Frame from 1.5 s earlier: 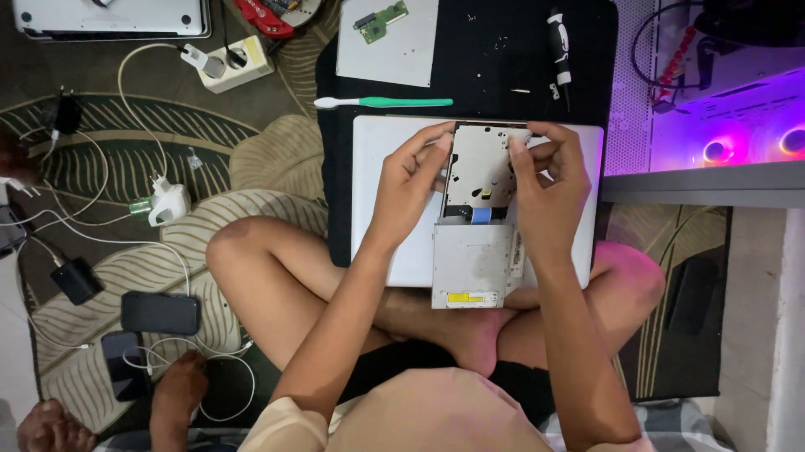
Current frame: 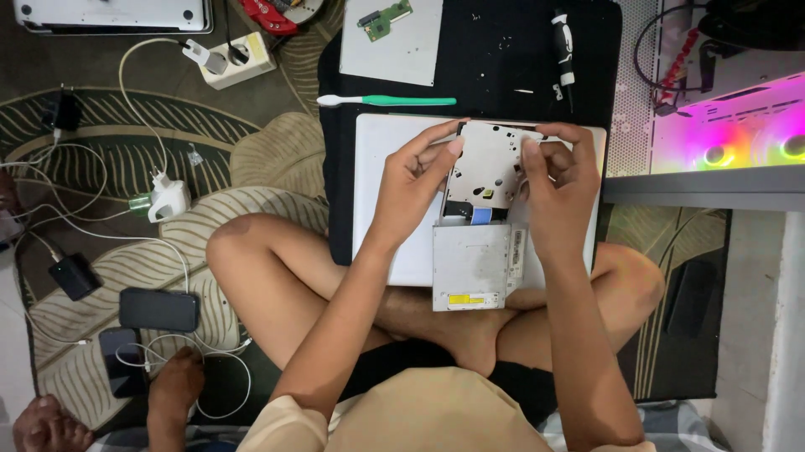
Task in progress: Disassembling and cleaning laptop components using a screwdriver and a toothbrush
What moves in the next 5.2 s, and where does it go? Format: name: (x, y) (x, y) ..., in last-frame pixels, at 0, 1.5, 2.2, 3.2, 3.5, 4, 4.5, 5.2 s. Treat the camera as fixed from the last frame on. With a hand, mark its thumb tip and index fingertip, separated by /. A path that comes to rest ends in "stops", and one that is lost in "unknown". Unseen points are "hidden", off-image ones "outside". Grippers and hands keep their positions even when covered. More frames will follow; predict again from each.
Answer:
silver laptop optical drive with extended tray: (481, 213) (483, 213) (482, 214) (481, 214) (478, 213) (482, 213) (489, 207) (489, 199)
right hand: (532, 141)/(542, 133) (542, 139)/(547, 132) (539, 133)/(549, 127) (525, 134)/(537, 133) (534, 131)/(564, 124) (539, 145)/(558, 140) (551, 156)/(559, 152) (547, 151)/(548, 141)

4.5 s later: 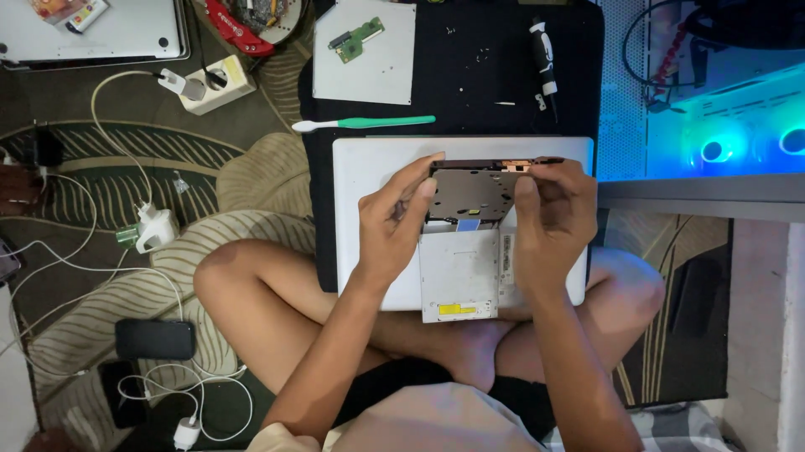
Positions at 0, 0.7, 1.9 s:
left hand: (428, 183)/(440, 155) (429, 183)/(441, 157) (450, 202)/(448, 177)
right hand: (529, 174)/(537, 169) (524, 171)/(524, 161) (515, 186)/(538, 184)

